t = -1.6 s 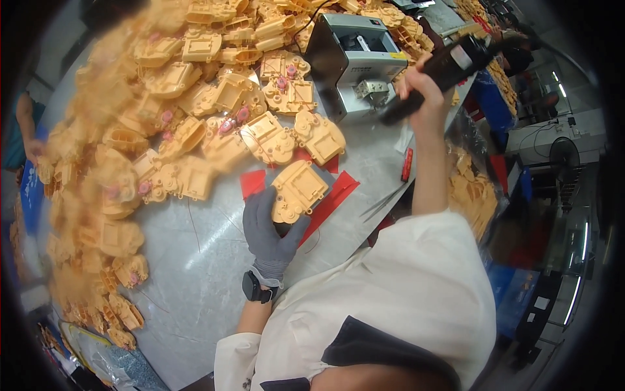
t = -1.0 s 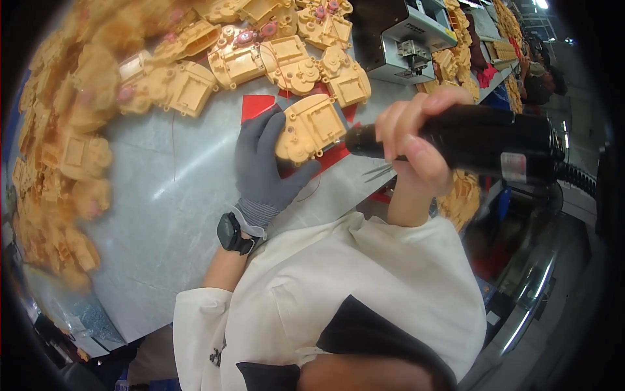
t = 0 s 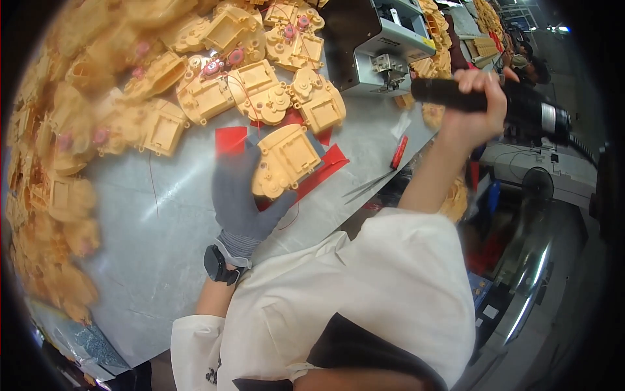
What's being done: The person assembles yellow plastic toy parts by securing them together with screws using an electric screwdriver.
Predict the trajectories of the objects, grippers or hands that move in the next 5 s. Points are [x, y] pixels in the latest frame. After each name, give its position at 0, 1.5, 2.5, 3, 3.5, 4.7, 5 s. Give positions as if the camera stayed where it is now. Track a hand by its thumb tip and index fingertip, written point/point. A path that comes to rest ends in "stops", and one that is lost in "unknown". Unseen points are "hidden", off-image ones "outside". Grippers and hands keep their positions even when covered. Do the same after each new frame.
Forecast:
black electric screwdriver: [490, 102] [370, 240] [469, 71] [431, 149] [371, 95] [343, 131] [344, 113]
yellow plastic toy housing: [285, 159] [284, 158] [283, 157] [281, 159] [278, 163] stops
right hand: [490, 80]/[498, 69] [339, 250]/[371, 212] [454, 51]/[470, 47] [381, 145]/[403, 76] [284, 113]/[311, 71] [257, 168]/[269, 129] [269, 139]/[291, 98]

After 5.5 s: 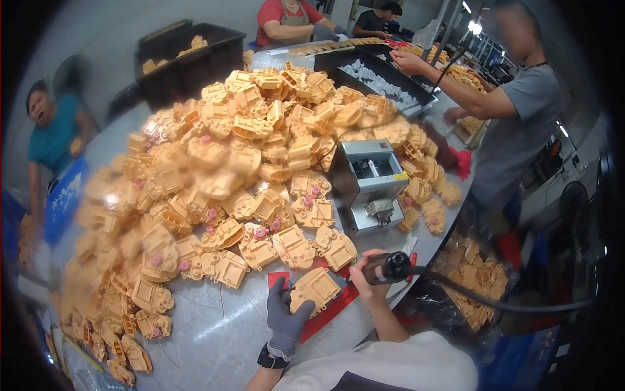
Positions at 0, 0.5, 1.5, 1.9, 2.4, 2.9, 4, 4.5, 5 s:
black electric screwdriver: [381, 270] [382, 259] [382, 255] [375, 258] [375, 255] [375, 254] [376, 226] [380, 230] [390, 243]
yellow plastic toy housing: [314, 290] [276, 303] [271, 303] [272, 303] [272, 304] [272, 303] outside outside hidden
left hand: [312, 305]/[287, 282] [253, 309]/[262, 287] [247, 309]/[257, 287] [248, 309]/[257, 287] [248, 310]/[257, 287] [248, 309]/[257, 287] outside outside [132, 363]/[113, 363]
right hand: [351, 270]/[366, 255] [352, 261]/[365, 245] [351, 259]/[364, 243] [345, 263]/[358, 246] [344, 261]/[357, 245] [344, 261]/[356, 244] [358, 227]/[360, 212] [360, 223]/[363, 210] [372, 240]/[378, 224]

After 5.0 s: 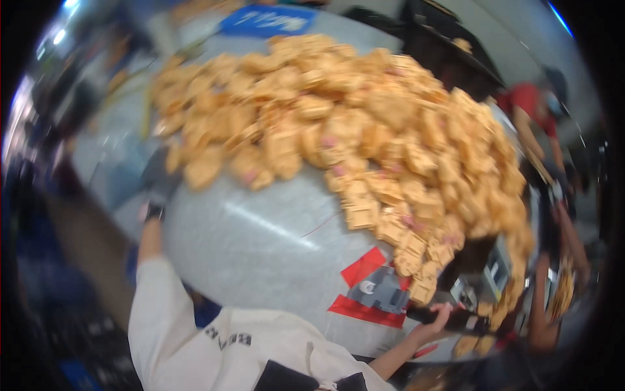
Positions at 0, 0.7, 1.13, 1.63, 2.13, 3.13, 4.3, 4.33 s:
yellow plastic toy housing: hidden [390, 285] [388, 286] [392, 292] [387, 292] [400, 293] [396, 294] [392, 295]
left hand: [177, 167]/[162, 148] [382, 284]/[397, 268] [381, 283]/[393, 262] [381, 292]/[397, 277] [382, 288]/[400, 270] [401, 319]/[418, 284] [391, 313]/[403, 285] [391, 309]/[401, 283]
right hand: [446, 304]/[457, 300] [429, 293]/[441, 292] [426, 294]/[442, 294] [429, 297]/[442, 297] stops

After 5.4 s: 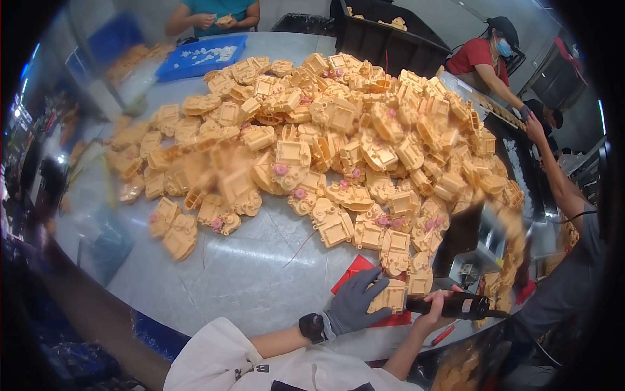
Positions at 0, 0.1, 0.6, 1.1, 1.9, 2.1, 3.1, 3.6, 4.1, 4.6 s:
black electric screwdriver: [449, 305] [449, 303] [446, 306] [443, 305] [505, 277] [504, 299] [463, 320] stops
left hand: [388, 310]/[385, 278] [386, 310]/[384, 278] [381, 312]/[375, 278] [382, 315]/[372, 276] [369, 288]/[370, 272] [364, 288]/[367, 273] [368, 283]/[373, 273] stops
right hand: [439, 294]/[456, 287] [438, 292]/[455, 286] [438, 293]/[455, 286] [431, 295]/[449, 287] [502, 263]/[510, 261] [492, 286]/[506, 277] [448, 316]/[468, 291] [448, 316]/[468, 291] [448, 314]/[469, 293] [446, 314]/[464, 294]

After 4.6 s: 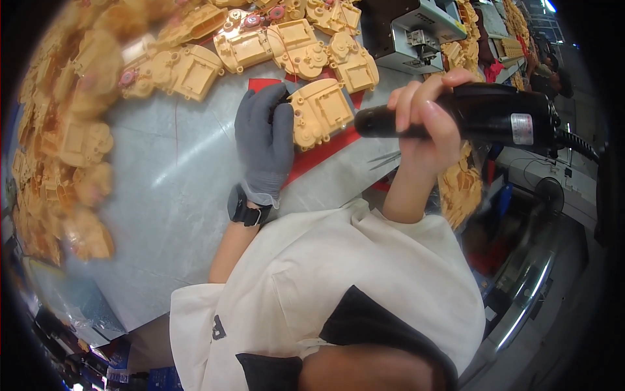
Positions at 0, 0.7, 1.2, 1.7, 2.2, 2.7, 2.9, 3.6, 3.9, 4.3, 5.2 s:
black electric screwdriver: [459, 115] [458, 106] [486, 55] [513, 68] [499, 142] [437, 180] [428, 166] [398, 187] [490, 154] [492, 55] [411, 67]
left hand: [284, 108]/[285, 92] [286, 109]/[275, 89] [276, 112]/[264, 86] [287, 108]/[276, 86] [289, 110]/[279, 90] [290, 106]/[278, 87] [293, 106]/[279, 87] [295, 106]/[283, 87] [288, 109]/[277, 89] [278, 112]/[273, 88] [271, 104]/[266, 87]
right hand: [430, 109]/[447, 69] [390, 107]/[411, 63] [479, 36]/[488, 35] [501, 43]/[516, 45] [485, 136]/[514, 106] [398, 179]/[439, 115] [386, 165]/[419, 102] [331, 177]/[370, 144] [455, 145]/[468, 136] [474, 37]/[484, 30] [346, 62]/[370, 14]

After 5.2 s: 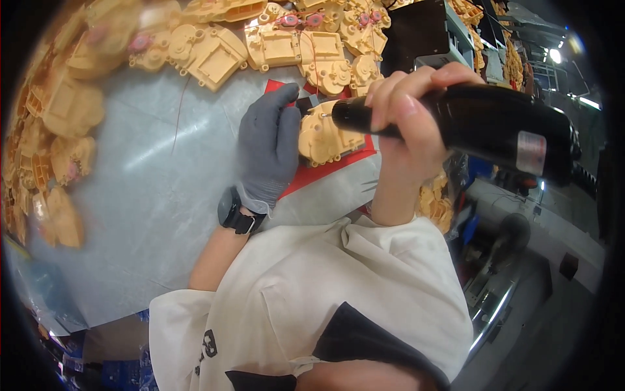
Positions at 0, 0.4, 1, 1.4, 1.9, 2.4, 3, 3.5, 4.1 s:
black electric screwdriver: [459, 122] [438, 112] [439, 112] [429, 113] [422, 114] [512, 199] [447, 135] [441, 127] [434, 155]
yellow plastic toy housing: [330, 133] [327, 129] [330, 131] [330, 129] [329, 128] [292, 97] [300, 180] [173, 304] hidden
yellow plastic toy housing: [63, 218] [63, 218] [63, 218] [63, 218] [63, 218] [63, 218] [63, 218] [63, 218] [116, 194]
left hand: [290, 112]/[288, 92] [328, 134]/[307, 92] [335, 137]/[307, 91] [333, 137]/[306, 90] [338, 137]/[310, 89] [255, 103]/[255, 67] [266, 199]/[236, 208] [172, 316]/[165, 322] [151, 207]/[100, 201]
right hand: [404, 99]/[437, 63] [398, 94]/[429, 57] [393, 95]/[426, 37] [399, 108]/[428, 49] [395, 111]/[427, 56] [537, 216]/[552, 199] [439, 120]/[453, 111] [433, 112]/[447, 103] [421, 135]/[440, 126]

